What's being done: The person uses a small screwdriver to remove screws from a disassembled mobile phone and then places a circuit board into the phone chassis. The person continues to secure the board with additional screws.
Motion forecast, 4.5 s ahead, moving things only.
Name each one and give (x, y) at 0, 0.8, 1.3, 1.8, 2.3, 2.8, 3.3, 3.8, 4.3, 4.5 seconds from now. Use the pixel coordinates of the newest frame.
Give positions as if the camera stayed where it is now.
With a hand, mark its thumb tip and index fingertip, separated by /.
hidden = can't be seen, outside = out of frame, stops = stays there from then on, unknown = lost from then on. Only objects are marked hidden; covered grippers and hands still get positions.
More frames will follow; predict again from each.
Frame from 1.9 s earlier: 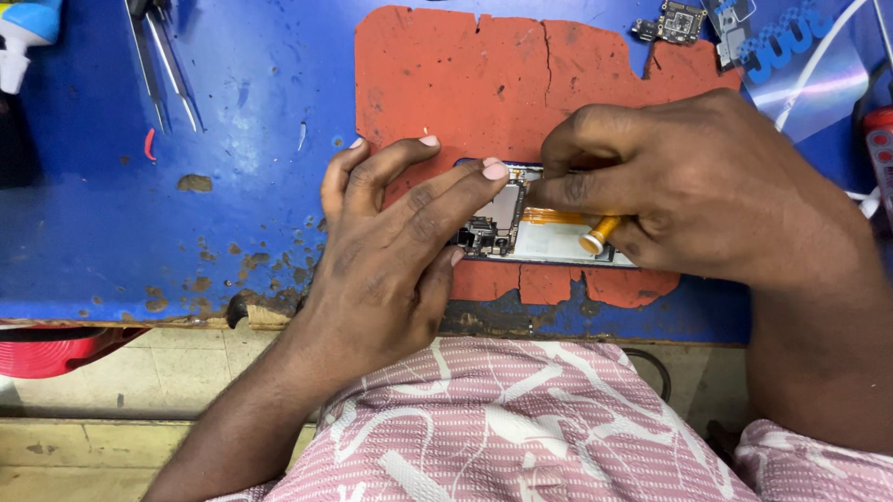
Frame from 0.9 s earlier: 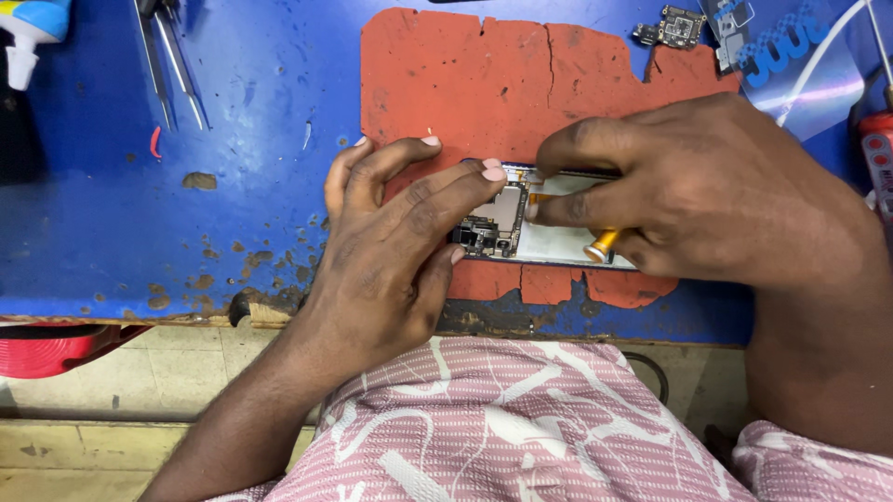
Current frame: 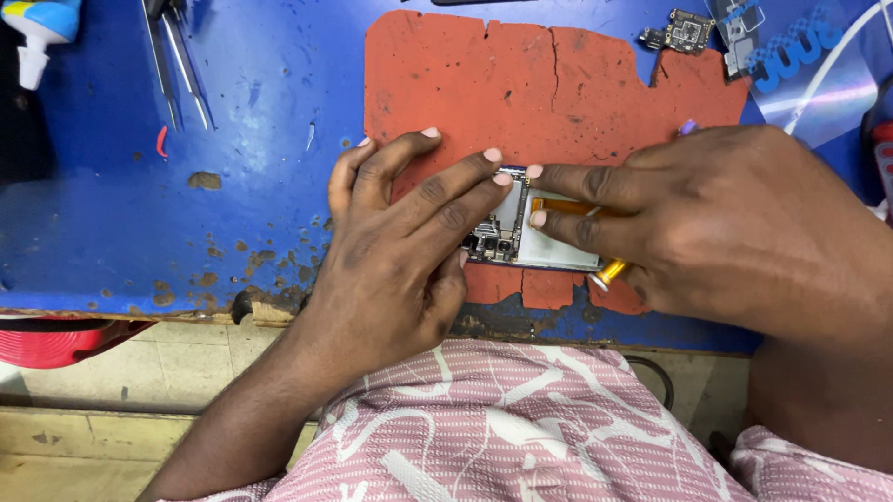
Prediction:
opened phone chassis with circuit board: (557, 220) (554, 221) (554, 223) (542, 225) (537, 231) (534, 228) (550, 238) stops
small gold screwdriver: (611, 271) (603, 276) (601, 278) (572, 261) (566, 255) (562, 254) (566, 245) (572, 235) (576, 230) (580, 228)
left hand: (445, 254)/(500, 182) (444, 257)/(504, 183) (439, 260)/(495, 188) (448, 266)/(475, 177) (444, 264)/(480, 175) (454, 260)/(476, 165) (460, 266)/(480, 163) (466, 265)/(477, 150) (468, 266)/(466, 143) (467, 268)/(464, 188)
right hand: (616, 295)/(553, 219) (618, 295)/(545, 218) (611, 295)/(551, 219) (564, 259)/(539, 213) (522, 258)/(507, 202) (525, 260)/(503, 195) (519, 236)/(509, 190) (532, 242)/(514, 194) (552, 248)/(511, 190) (553, 248)/(505, 188)

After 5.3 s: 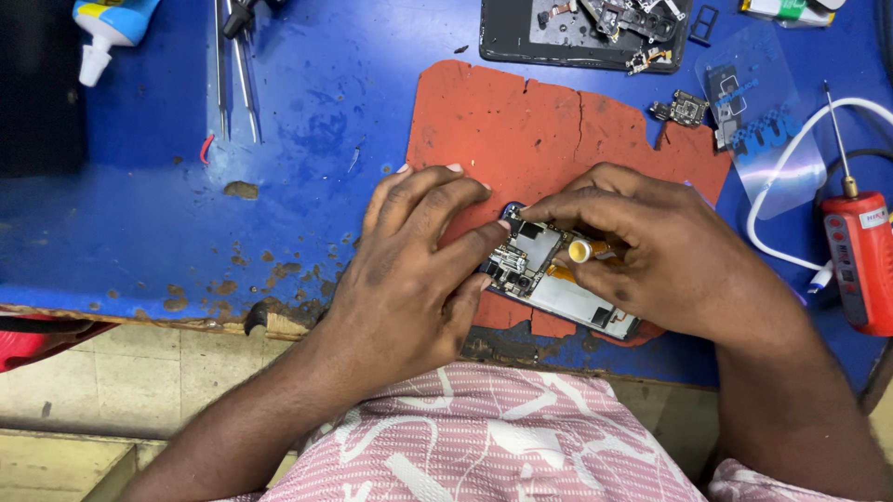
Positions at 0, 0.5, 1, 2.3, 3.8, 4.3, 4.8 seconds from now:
opened phone chassis with circuit board: (561, 272) (563, 277) (571, 279) (565, 280) (541, 266) (517, 257) (528, 260)
small gold screwdriver: (590, 250) (598, 243) (589, 237) (582, 241) (624, 269) (717, 282) (639, 240)
left hand: (479, 284)/(496, 233) (477, 285)/(494, 231) (482, 280)/(504, 227) (474, 276)/(501, 237) (502, 276)/(509, 193) (479, 245)/(515, 162) (486, 249)/(525, 174)
right hand: (564, 279)/(528, 215) (575, 268)/(537, 214) (565, 267)/(533, 208) (567, 262)/(545, 227) (615, 273)/(595, 231) (762, 269)/(673, 269) (610, 249)/(642, 241)

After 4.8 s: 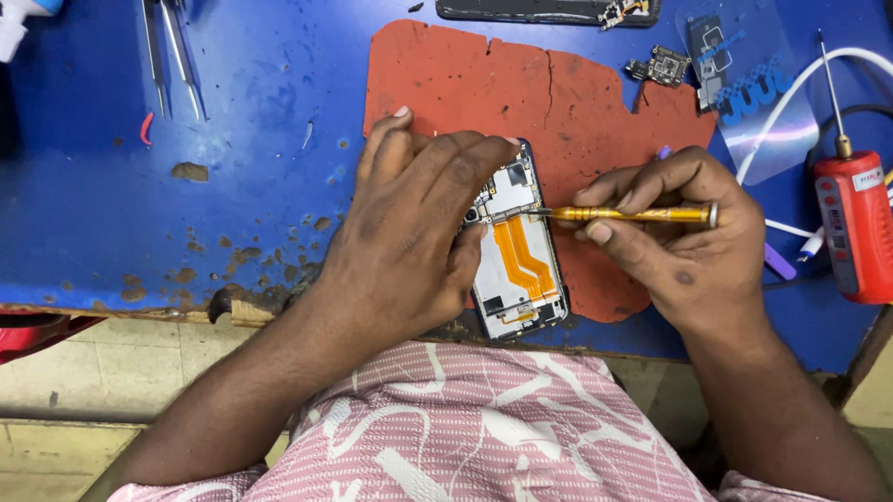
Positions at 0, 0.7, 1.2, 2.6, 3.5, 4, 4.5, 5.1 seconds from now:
opened phone chassis with circuit board: (512, 238) (512, 243) (502, 249) (546, 223) (549, 225) (548, 223) (555, 225) (559, 222)
small gold screwdriver: (628, 213) (723, 188) (547, 275) (600, 312) (543, 346) (543, 343) (760, 283) (723, 183)
left hand: (469, 228)/(506, 147) (458, 223)/(522, 137) (468, 232)/(517, 127) (458, 256)/(481, 196) (443, 259)/(486, 208) (471, 282)/(504, 236) (481, 296)/(505, 243) (488, 303)/(509, 244)
right hand: (598, 224)/(632, 214) (686, 196)/(705, 177) (542, 266)/(510, 221) (554, 283)/(545, 238) (523, 306)/(504, 273) (522, 303)/(501, 268) (782, 248)/(756, 225) (786, 70)/(752, 60)

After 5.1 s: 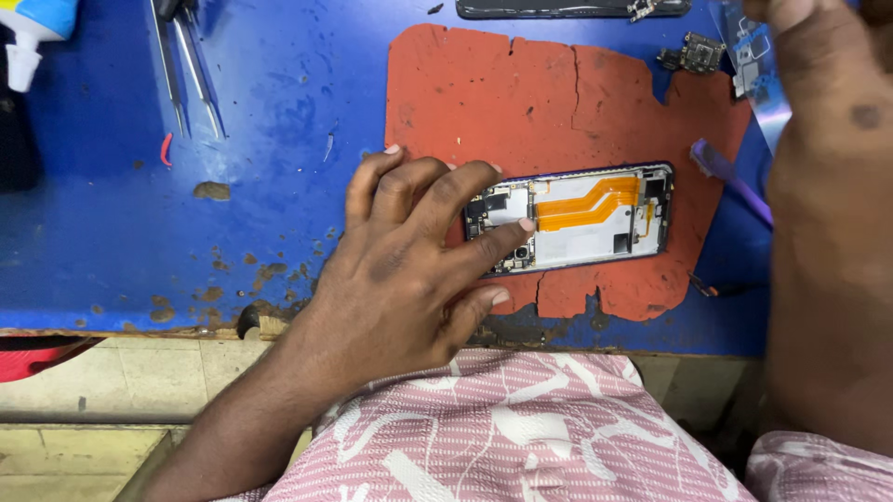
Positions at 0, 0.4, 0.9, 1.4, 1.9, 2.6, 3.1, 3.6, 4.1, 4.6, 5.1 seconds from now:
small gold screwdriver: (739, 169) (703, 91) outside (804, 75) (784, 103) (755, 131) (762, 134) (760, 138) (762, 139) (771, 143) (761, 145)
left hand: (497, 300)/(515, 241) (501, 300)/(509, 242) (511, 315)/(501, 242) (529, 169)/(536, 110) (576, 134)/(590, 58) (572, 127)/(571, 103) (571, 126)/(573, 111) (571, 131)/(574, 112) stops
right hand: (808, 47)/(771, 38) (751, 33)/(752, 32) (692, 1)/(719, 0) (769, 83)/outside (751, 114)/(888, 105) (721, 134)/(871, 118) (735, 137)/(878, 130) (736, 140)/(886, 127) (733, 143)/(880, 129) (739, 144)/outside (730, 144)/outside

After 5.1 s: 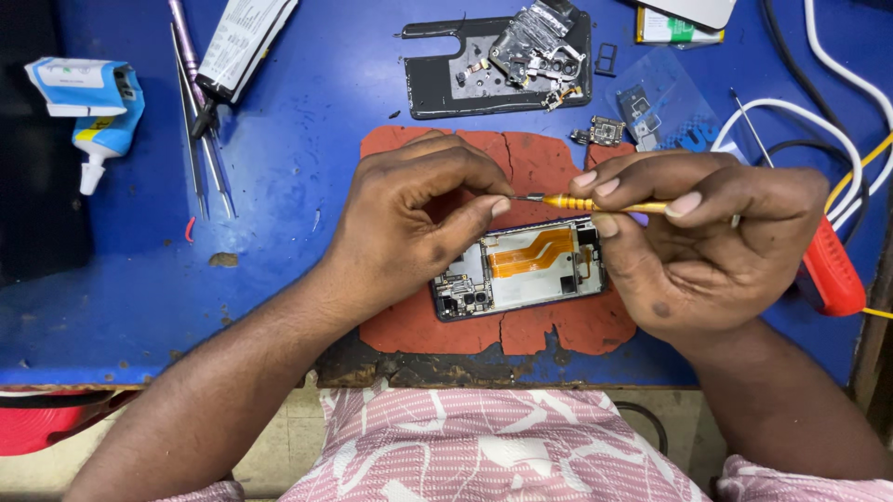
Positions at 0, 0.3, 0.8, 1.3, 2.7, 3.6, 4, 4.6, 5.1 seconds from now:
small gold screwdriver: (625, 206) (631, 198) (636, 201) (564, 257) (531, 275) (500, 287) (497, 286) (493, 285) (490, 284)
left hand: (500, 207)/(498, 196) (501, 203)/(499, 192) (483, 197)/(479, 190) (440, 257)/(453, 247) (458, 263)/(459, 262) (444, 269)/(457, 265) (452, 271)/(452, 259) (442, 270)/(446, 261) (436, 272)/(444, 260)
right hand: (609, 207)/(699, 192) (611, 203)/(700, 183) (624, 201)/(709, 188) (565, 257)/(598, 241) (526, 293)/(548, 268) (499, 310)/(519, 295) (492, 318)/(505, 299) (488, 313)/(489, 296) (499, 299)/(509, 268)

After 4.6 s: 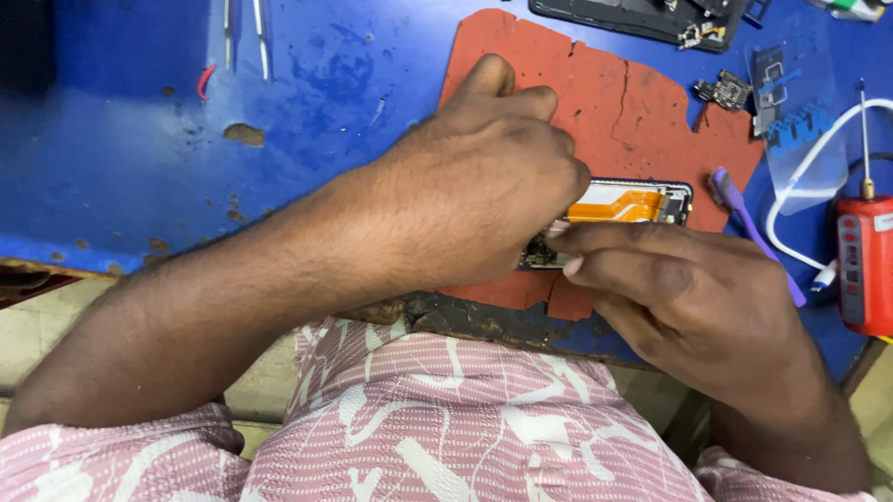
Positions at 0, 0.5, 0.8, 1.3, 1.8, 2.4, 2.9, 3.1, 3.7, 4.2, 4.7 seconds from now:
small gold screwdriver: (585, 248) (581, 246) (654, 252) (704, 230) (796, 203) (798, 204) (815, 197) (815, 196) (650, 236) (614, 277) (617, 269)
left hand: (520, 216)/(526, 207) (512, 217)/(524, 206) (510, 213)/(526, 206) (522, 204)/(546, 193) (588, 139)/(590, 124) (588, 146)/(582, 126) (560, 97)/(561, 102) (556, 104)/(570, 100) (550, 66)/(568, 72) (549, 105)/(558, 106) (556, 187)/(582, 172)
right hand: (575, 278)/(599, 262) (580, 264)/(619, 234) (619, 253)/(669, 226) (666, 219)/(731, 199) (758, 195)/(794, 191) (766, 201)/(773, 202) (793, 182)/(792, 183) (796, 188)/(792, 179) (659, 232)/(637, 193) (611, 284)/(583, 231) (614, 274)/(592, 227)

